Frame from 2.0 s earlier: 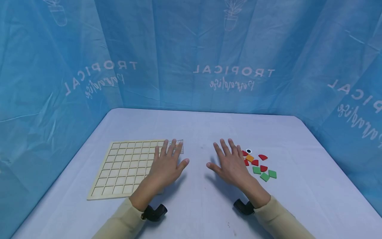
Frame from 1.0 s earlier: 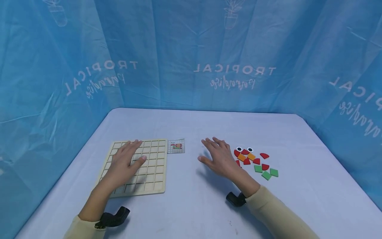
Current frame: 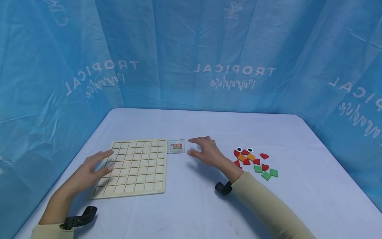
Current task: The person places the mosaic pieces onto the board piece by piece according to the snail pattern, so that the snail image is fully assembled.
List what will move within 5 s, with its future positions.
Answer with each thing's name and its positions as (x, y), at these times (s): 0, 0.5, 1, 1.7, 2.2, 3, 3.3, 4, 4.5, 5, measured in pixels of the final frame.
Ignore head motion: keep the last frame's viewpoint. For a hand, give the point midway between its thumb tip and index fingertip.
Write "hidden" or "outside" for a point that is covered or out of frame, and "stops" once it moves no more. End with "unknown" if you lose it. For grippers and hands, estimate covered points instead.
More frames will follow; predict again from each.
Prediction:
wooden grid board: (133, 167) (133, 167) (133, 167) (133, 167) (140, 169) (178, 169) (191, 168) (200, 167) stops
snail pattern card: (176, 146) (176, 146) (176, 147) (176, 146) (186, 149) (218, 147) (226, 146) (236, 146) stops
left hand: (110, 158) (105, 161) (103, 162) (105, 163) (110, 166) (147, 166) (160, 165) (169, 164) stops
right hand: (184, 146) (177, 145) (174, 144) (176, 147) (185, 149) (217, 148) (225, 148) (234, 148) (240, 144) (256, 149)

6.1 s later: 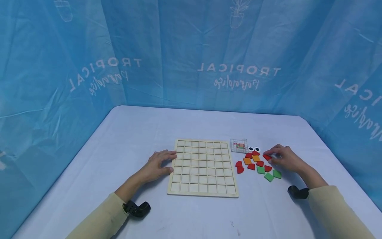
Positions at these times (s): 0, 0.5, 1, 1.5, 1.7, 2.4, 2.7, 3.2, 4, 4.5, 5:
red quarter-circle tile: (267, 157) (268, 157) (250, 152) (226, 152) (221, 153) (218, 157) stops
right hand: (261, 158) (261, 157) (244, 152) (221, 153) (215, 154) (213, 157) (212, 157) (233, 153) (259, 167) stops

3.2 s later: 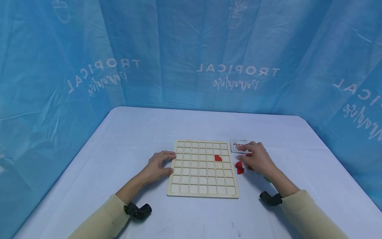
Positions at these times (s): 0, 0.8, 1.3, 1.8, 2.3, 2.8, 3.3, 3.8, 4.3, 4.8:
red quarter-circle tile: (268, 168) (268, 167) (268, 169) (268, 169) (268, 168) (252, 162) (225, 161) (219, 163) stops
right hand: (233, 154) (259, 167) (259, 169) (260, 167) (260, 168) (245, 162) (218, 161) (213, 163) (212, 164) (235, 158)

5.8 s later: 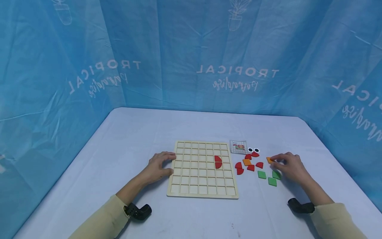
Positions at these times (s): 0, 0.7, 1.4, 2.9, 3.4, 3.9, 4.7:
orange square tile: (270, 160) (271, 160) (256, 156) (211, 158) stops
right hand: (265, 162) (265, 160) (251, 157) (206, 157) (206, 158) (228, 154) (242, 160)

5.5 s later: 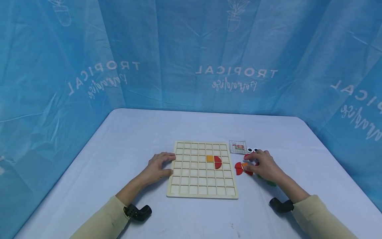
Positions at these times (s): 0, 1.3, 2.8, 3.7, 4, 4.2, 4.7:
orange square tile: (245, 165) (246, 164) (211, 164) stops
right hand: (240, 163) (241, 164) (206, 165) (218, 160) (239, 159) (250, 161) (255, 164)

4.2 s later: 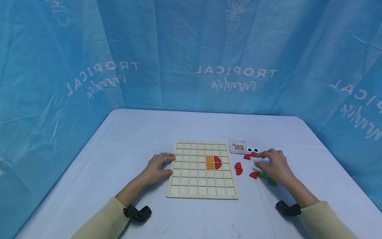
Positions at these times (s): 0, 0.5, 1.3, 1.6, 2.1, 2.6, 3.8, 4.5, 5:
red quarter-circle tile: (261, 166) (261, 166) (264, 165) (263, 162) (225, 153) (203, 154) (202, 159) stops
right hand: (250, 160) (255, 164) (261, 166) (258, 163) (222, 154) (200, 154) (207, 151) (242, 165) (238, 170)

